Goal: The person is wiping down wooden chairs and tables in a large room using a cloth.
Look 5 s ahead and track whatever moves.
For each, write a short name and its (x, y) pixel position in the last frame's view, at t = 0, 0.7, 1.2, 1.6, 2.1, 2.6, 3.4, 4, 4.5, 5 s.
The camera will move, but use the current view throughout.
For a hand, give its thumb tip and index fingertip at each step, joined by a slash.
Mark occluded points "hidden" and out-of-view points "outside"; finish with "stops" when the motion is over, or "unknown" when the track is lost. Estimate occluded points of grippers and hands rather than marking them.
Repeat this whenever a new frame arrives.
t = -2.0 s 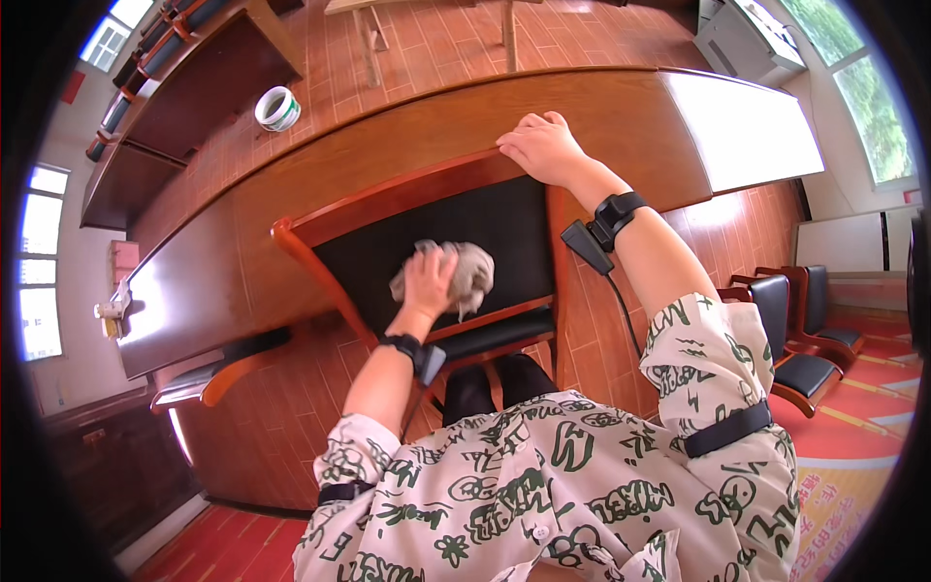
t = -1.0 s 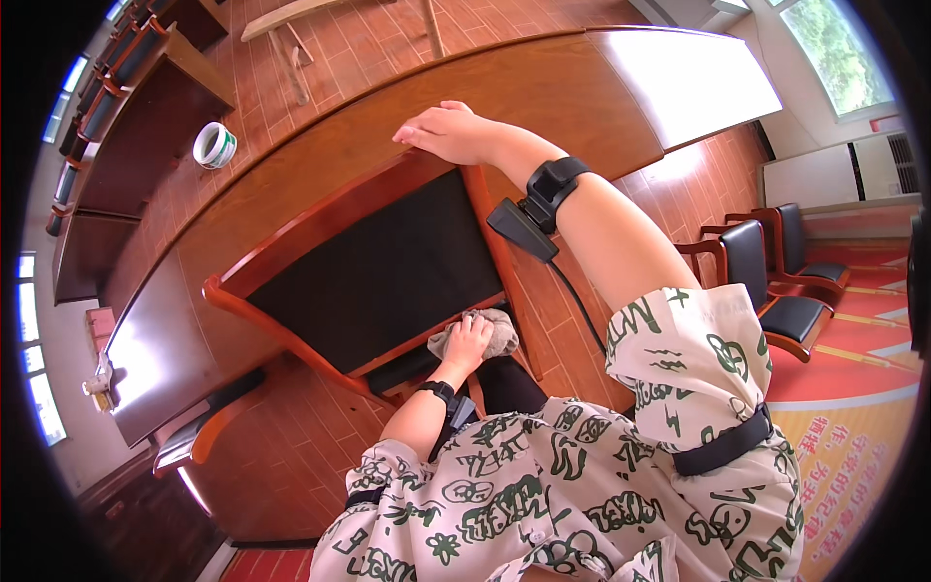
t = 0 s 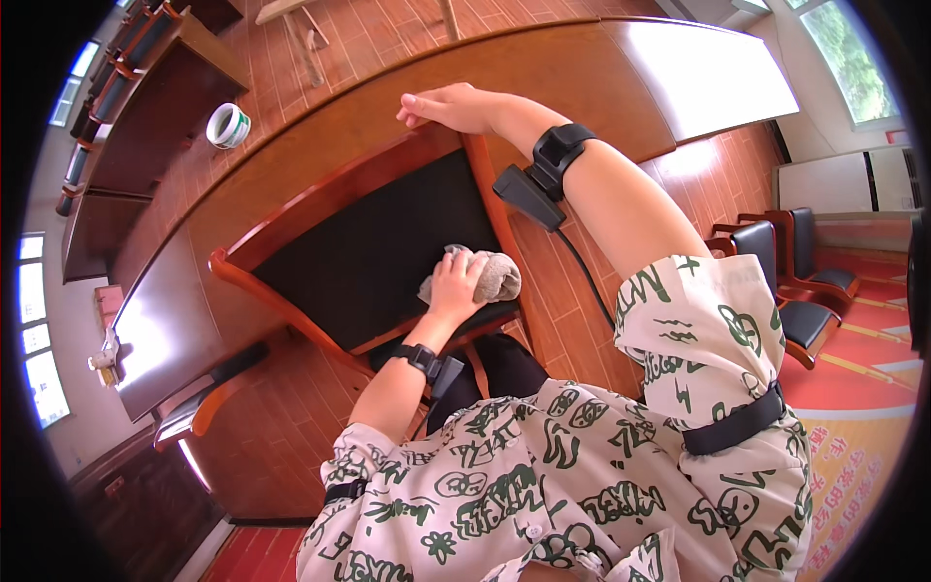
grey-beige cleaning cloth: (477, 276) (496, 325) (384, 345) (467, 309) (440, 339) (495, 303) (420, 348) (501, 315) (497, 324) (394, 376)
left hand: (483, 293)/(486, 258) (502, 338)/(511, 318) (390, 359)/(363, 343) (473, 320)/(456, 309) (443, 361)/(417, 348) (500, 319)/(476, 314) (422, 356)/(397, 364) (503, 321)/(480, 317) (500, 322)/(482, 323) (417, 373)/(379, 382)
right hand: (399, 98)/(401, 119) (395, 120)/(409, 130) (397, 107)/(406, 124) (421, 114)/(426, 113) (443, 112)/(436, 95) (515, 59)/(498, 40) (461, 22)/(436, 1) (463, 5)/outside (443, 44)/(422, 26) (466, 15)/outside

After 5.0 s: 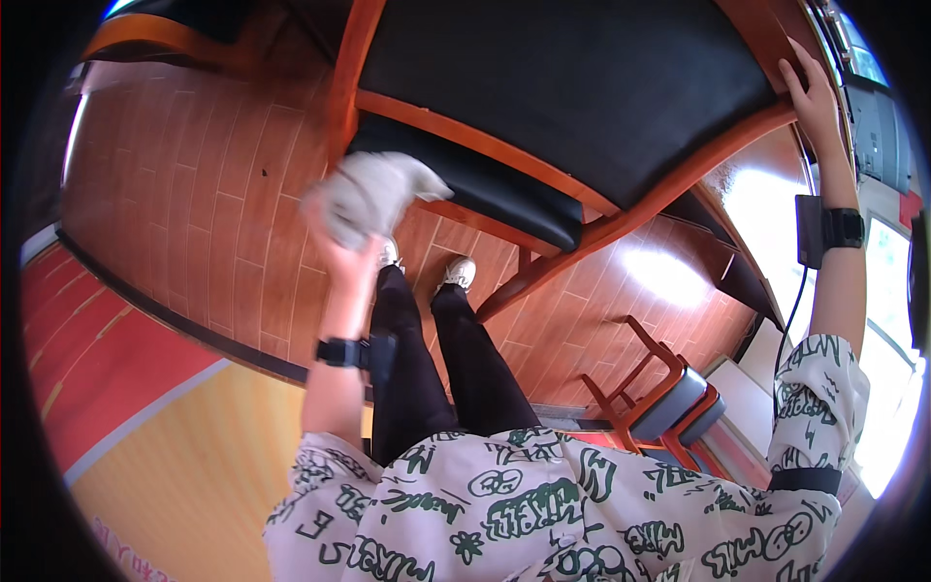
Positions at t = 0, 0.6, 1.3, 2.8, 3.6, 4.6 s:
grey-beige cleaning cloth: (372, 194) (371, 167) (427, 275) (514, 313) (701, 155) (557, 313)
left hand: (399, 215)/(350, 186) (381, 193)/(353, 172) (423, 291)/(416, 267) (517, 70)/(563, 19) outside outside
right hand: (785, 67)/(787, 41) (792, 96)/(793, 72) (432, 340)/(458, 265) (499, 324)/(525, 314) (688, 150)/(721, 137) (542, 339)/(570, 311)

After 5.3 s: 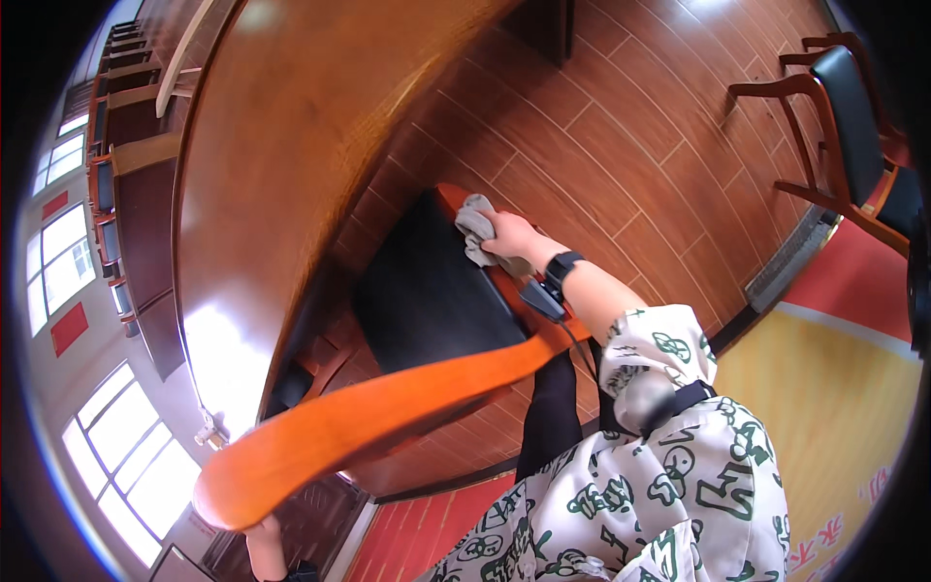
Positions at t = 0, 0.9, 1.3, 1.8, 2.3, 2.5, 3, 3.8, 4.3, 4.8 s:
grey-beige cleaning cloth: (479, 228) (484, 217) (578, 275) (464, 485) (265, 496) (298, 525) (448, 416) (404, 323) (466, 419) (418, 329)
wooden chair with black padding: (429, 349) (429, 349) (429, 349) (429, 349) (429, 349) (455, 368) (472, 380) (484, 388) (473, 418) (477, 439)
right hand: (485, 247)/(475, 213) (504, 242)/(486, 216) (605, 294)/(587, 271) (531, 504)/(464, 495) (349, 490)/(225, 468) (421, 476)/(373, 452) (537, 510)/(492, 502) (487, 513)/(452, 504) (512, 524)/(478, 515) (539, 549)/(514, 540)

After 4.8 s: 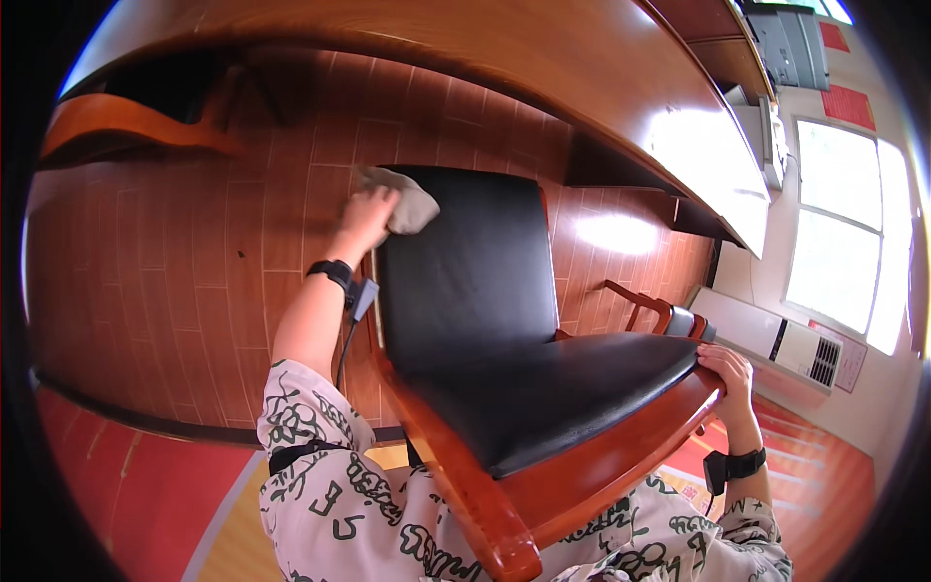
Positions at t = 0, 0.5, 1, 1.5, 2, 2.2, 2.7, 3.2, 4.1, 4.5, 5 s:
grey-beige cleaning cloth: (399, 201) (310, 407) (337, 372) (351, 221) (252, 205) (136, 177) (312, 9) (620, 138) outside (630, 101) (705, 233)
wooden chair with black padding: (487, 349) (503, 345) (496, 260) (493, 172) (503, 161) (511, 182) stops
left hand: (382, 216)/(395, 194) (296, 419)/(281, 377) (334, 372)/(345, 332) (325, 198)/(349, 180) (221, 196)/(234, 172) (111, 155)/(107, 133) outside (633, 138)/(627, 120) outside (648, 114)/(634, 93) (711, 233)/(706, 230)
right hand: (700, 382)/(705, 363) (682, 392)/(684, 370) (639, 346)/(653, 329) (621, 233)/(623, 223) (614, 214)/(622, 198) (659, 243)/(670, 216) (636, 404)/(636, 400) (603, 415)/(601, 410) (661, 352)/(660, 349) (681, 360)/(680, 355) (655, 397)/(653, 394)

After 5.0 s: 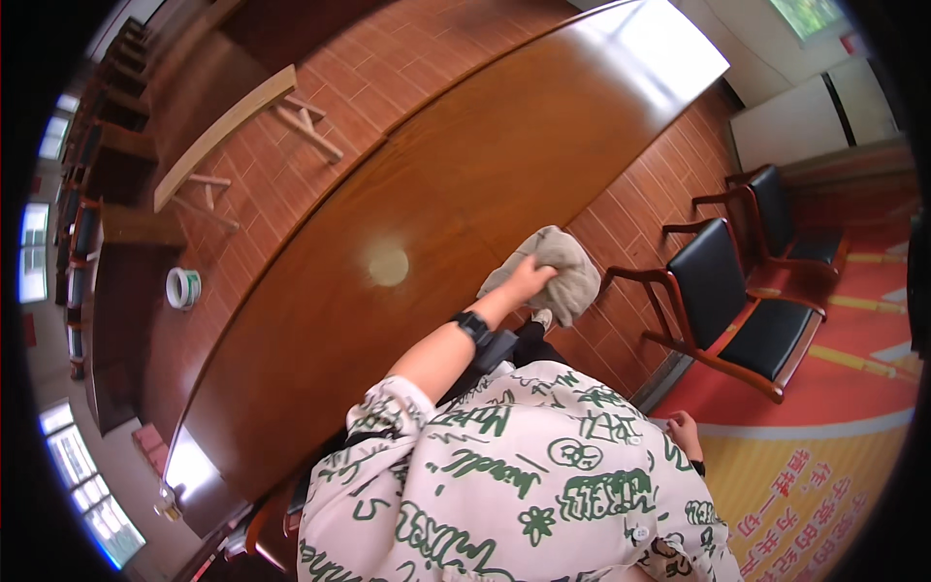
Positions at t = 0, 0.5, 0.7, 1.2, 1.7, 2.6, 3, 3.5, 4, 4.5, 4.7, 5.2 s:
grey-beige cleaning cloth: (550, 274) (346, 206) (494, 205) (751, 343) (774, 396) (780, 420) (776, 412) (766, 400) (804, 357) (815, 345) (821, 343) (774, 361)
wooden chair with black padding: (723, 306) (723, 306) (723, 306) (723, 306) (733, 311) (725, 315) (736, 321) (752, 332) (753, 325) (751, 341) (756, 348) (768, 360)
left hand: (553, 269)/(557, 255) (350, 210)/(343, 189) (474, 201)/(480, 179) (741, 351)/(750, 336) (620, 267)/(611, 268) (660, 268)/(651, 273) (646, 335)/(631, 321) (697, 393)/(693, 384) (748, 405)/(754, 383) (735, 412)/(740, 397) (739, 411)/(745, 395) (746, 409)/(758, 390)
right hand: (670, 421)/(669, 416) (650, 426)/(653, 420) (669, 422)/(676, 413) (741, 354)/(763, 339) (775, 394)/(787, 388) (787, 415)/(782, 414) (774, 418)/(773, 403) (767, 409)/(762, 396) (800, 369)/(805, 356) (811, 357)/(816, 345) (815, 353)/(827, 338) (766, 378)/(766, 369)

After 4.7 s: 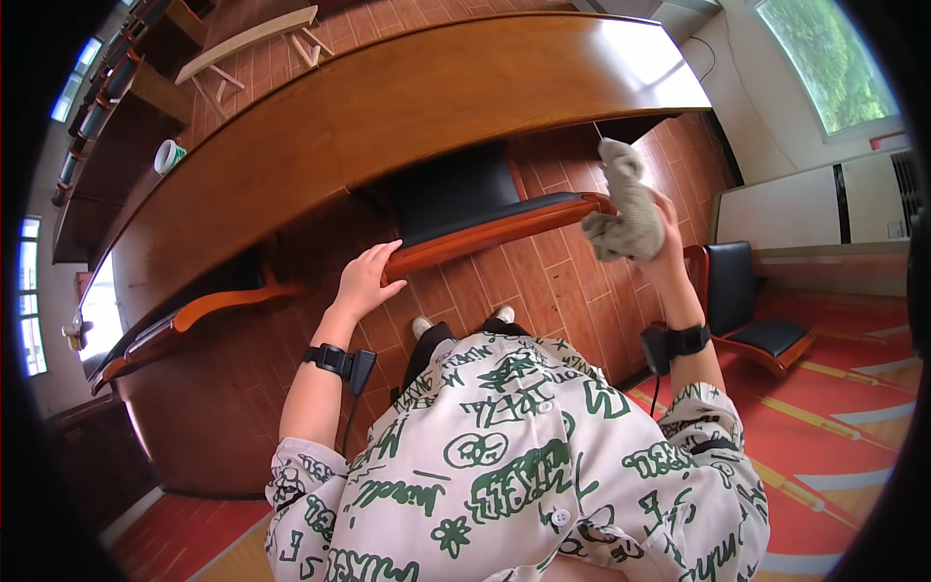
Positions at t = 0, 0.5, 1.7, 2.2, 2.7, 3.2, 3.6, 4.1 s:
grey-beige cleaning cloth: (623, 211) (494, 227) (465, 235) (571, 207) (469, 231) (637, 207) (544, 221) (516, 243)
left hand: (403, 285)/(398, 244) (420, 290)/(394, 220) (399, 277)/(380, 220) (395, 265)/(385, 219) (392, 265)/(381, 220) (370, 268)/(343, 239) (475, 260)/(460, 231) (473, 273)/(438, 251)
right hand: (620, 238)/(634, 195) (493, 266)/(469, 230) (452, 265)/(433, 248) (564, 243)/(548, 211) (460, 259)/(438, 244) (645, 230)/(637, 191) (560, 253)/(538, 226) (520, 268)/(505, 246)

